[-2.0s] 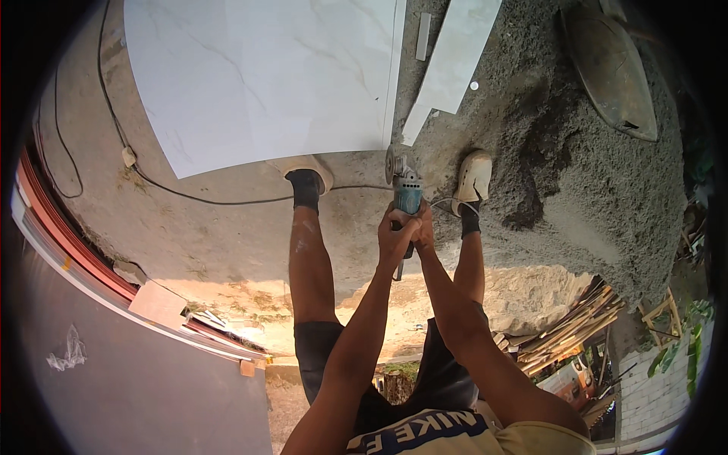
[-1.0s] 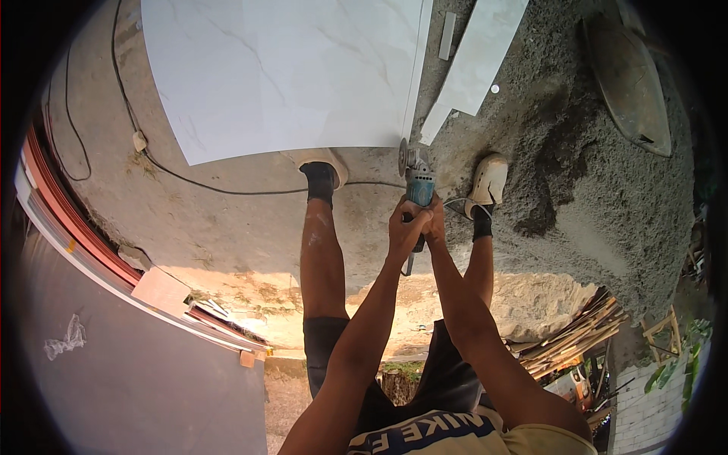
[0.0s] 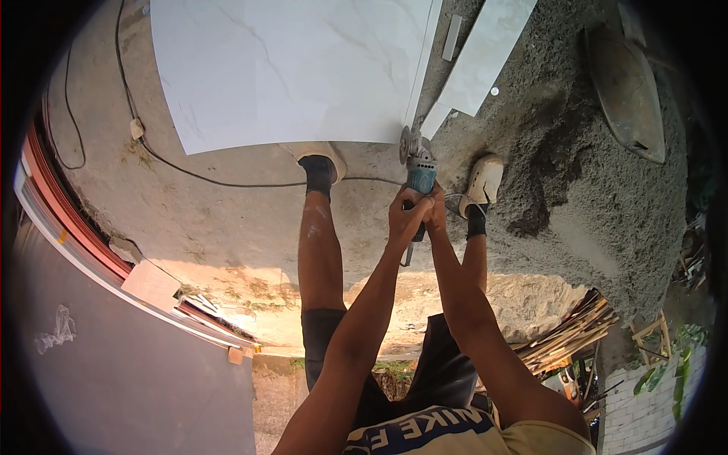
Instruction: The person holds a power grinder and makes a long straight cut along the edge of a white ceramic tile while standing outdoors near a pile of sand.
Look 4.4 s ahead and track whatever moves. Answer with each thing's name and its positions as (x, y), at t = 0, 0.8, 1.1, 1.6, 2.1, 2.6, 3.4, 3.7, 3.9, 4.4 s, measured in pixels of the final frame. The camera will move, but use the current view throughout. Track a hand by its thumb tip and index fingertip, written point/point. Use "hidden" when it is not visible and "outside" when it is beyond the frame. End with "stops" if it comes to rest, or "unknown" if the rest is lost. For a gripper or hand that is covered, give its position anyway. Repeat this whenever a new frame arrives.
teal angle grinder: (421, 177) (424, 166) (426, 160) (431, 148) (432, 143) (438, 133) (446, 110) (446, 104) (451, 99) (452, 79)
left hand: (429, 201)/(422, 199) (432, 188)/(424, 190) (435, 183)/(427, 182) (439, 171)/(432, 171) (443, 163)/(435, 162) (448, 155)/(439, 154) (458, 134)/(446, 136) (459, 126)/(446, 128) (465, 120)/(452, 122) (469, 100)/(458, 107)
right hand: (408, 192)/(417, 183) (414, 179)/(419, 172) (413, 173)/(419, 168) (418, 162)/(423, 155) (423, 155)/(426, 150) (426, 147)/(430, 142) (437, 124)/(438, 126) (437, 118)/(437, 121) (444, 112)/(442, 114) (443, 99)/(445, 97)

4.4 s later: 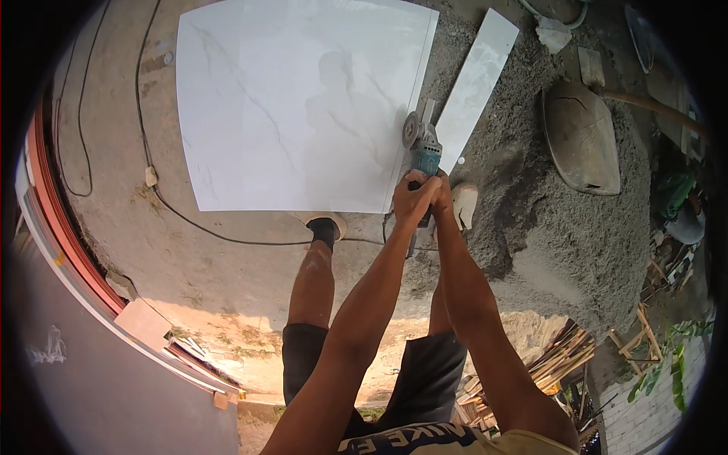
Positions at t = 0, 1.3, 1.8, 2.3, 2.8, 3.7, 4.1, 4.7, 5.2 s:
teal angle grinder: (425, 160) (429, 157) (430, 139) (435, 133) (440, 120) (448, 93) (453, 81) (452, 70) (459, 59)
left hand: (437, 180)/(429, 185) (438, 178)/(431, 182) (440, 160)/(432, 166) (445, 152)/(438, 156) (451, 139)/(442, 146) (461, 110)/(450, 117) (466, 98)/(454, 105) (468, 84)/(457, 92) (475, 70)/(465, 78)
right hand: (418, 176)/(420, 173) (423, 169)/(422, 167) (423, 152)/(422, 153) (427, 146)/(427, 145) (432, 135)/(432, 136) (436, 111)/(438, 112) (441, 100)/(442, 105) (442, 88)/(442, 94) (447, 78)/(446, 82)

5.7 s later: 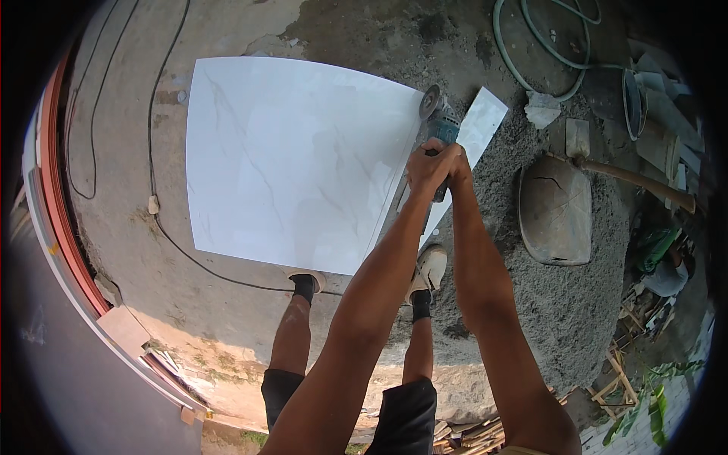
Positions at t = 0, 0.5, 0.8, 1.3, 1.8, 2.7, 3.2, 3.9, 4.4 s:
teal angle grinder: (444, 132) (446, 122) (445, 120) (445, 120) (443, 122) (438, 130) (440, 135) (439, 142) (435, 145)
left hand: (454, 150)/(444, 157) (458, 140)/(445, 147) (456, 138)/(444, 142) (459, 138)/(443, 141) (455, 140)/(441, 144) (448, 150)/(435, 152) (450, 155)/(437, 157) (448, 162)/(437, 165) (442, 166)/(432, 169)
right hand: (428, 149)/(428, 150) (431, 142)/(427, 138) (430, 137)/(425, 136) (430, 131)/(429, 135) (430, 133)/(429, 137) (426, 143)/(426, 146) (426, 146)/(426, 151) (424, 156)/(425, 157) (421, 157)/(422, 160)

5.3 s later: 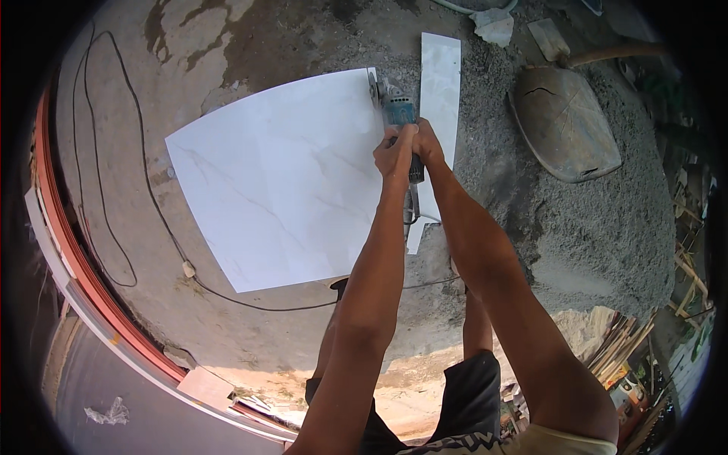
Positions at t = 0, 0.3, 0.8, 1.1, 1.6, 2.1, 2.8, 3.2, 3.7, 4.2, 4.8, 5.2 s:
teal angle grinder: (400, 115) (409, 114) (411, 117) (412, 121) (414, 117) (413, 123) (418, 129) (417, 136) (420, 135) (418, 134) (416, 142) (417, 148)
left hand: (411, 127)/(408, 133) (420, 130)/(417, 137) (421, 136)/(417, 142) (424, 137)/(420, 143) (425, 133)/(421, 138) (424, 140)/(419, 146) (430, 146)/(426, 151) (427, 155)/(423, 161) (430, 156)/(425, 160) (428, 153)/(423, 158) (428, 161)/(424, 168) (428, 168)/(423, 173)
right hand: (390, 131)/(403, 128) (404, 131)/(413, 129) (406, 135)/(410, 134) (407, 137)/(412, 137) (408, 131)/(415, 132) (409, 138)/(412, 138) (414, 143)/(418, 144) (412, 152)/(417, 151) (418, 159)/(421, 153) (414, 155)/(419, 151) (414, 160)/(420, 160) (415, 171)/(419, 163)

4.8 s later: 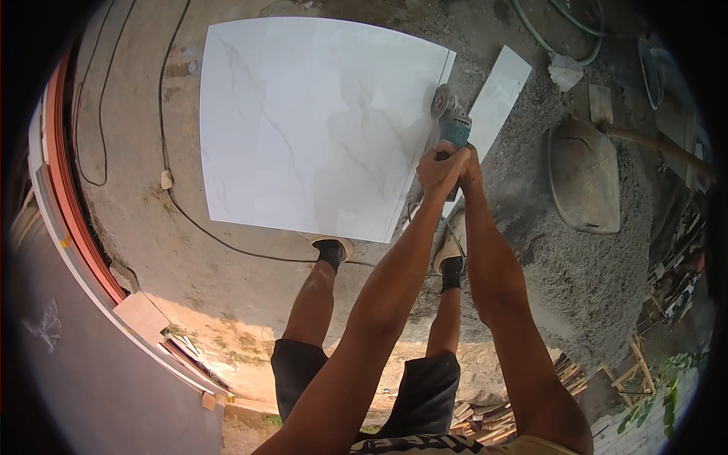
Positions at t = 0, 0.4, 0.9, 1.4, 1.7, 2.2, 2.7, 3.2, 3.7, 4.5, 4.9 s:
teal angle grinder: (455, 132) (452, 137) (453, 145) (451, 146) (452, 143) (452, 138) (450, 144) (450, 148) (446, 149) (442, 156) (444, 161)
left hand: (465, 152)/(454, 158) (460, 159)/(450, 162) (460, 166)/(450, 170) (459, 167)/(449, 170) (460, 165)/(445, 169) (461, 160)/(447, 164) (458, 166)/(445, 170) (458, 171)/(447, 175) (454, 171)/(442, 175) (449, 176)/(441, 179) (451, 182)/(441, 184)
right hand: (443, 148)/(447, 150) (439, 158)/(443, 152) (439, 163)/(446, 157) (440, 161)/(442, 162) (443, 158)/(444, 160) (439, 157)/(442, 154) (439, 161)/(441, 161) (439, 163)/(442, 166) (435, 170)/(438, 163) (430, 175)/(435, 170) (436, 176)/(437, 172)

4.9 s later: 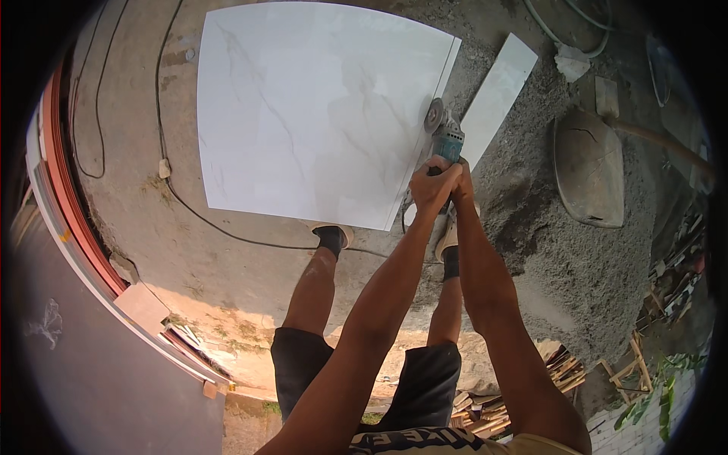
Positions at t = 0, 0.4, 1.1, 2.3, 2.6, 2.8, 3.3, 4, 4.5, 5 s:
teal angle grinder: (448, 147) (445, 151) (445, 157) (446, 160) (443, 161) (445, 161) (442, 167) (442, 174) (437, 172) (432, 179)
left hand: (455, 168)/(446, 170) (451, 172)/(441, 175) (451, 178)/(445, 182) (448, 181)/(443, 185) (446, 182)/(440, 186) (448, 184)/(440, 187) (449, 188)/(429, 187) (448, 196)/(420, 197) (444, 194)/(417, 198) (439, 201)/(412, 205)
right hand: (440, 162)/(441, 158) (443, 164)/(438, 162) (435, 170)/(442, 167) (436, 172)/(438, 169) (434, 176)/(435, 170) (438, 178)/(435, 172) (435, 181)/(436, 180) (434, 187)/(433, 187) (429, 188)/(428, 188) (423, 193)/(424, 193)

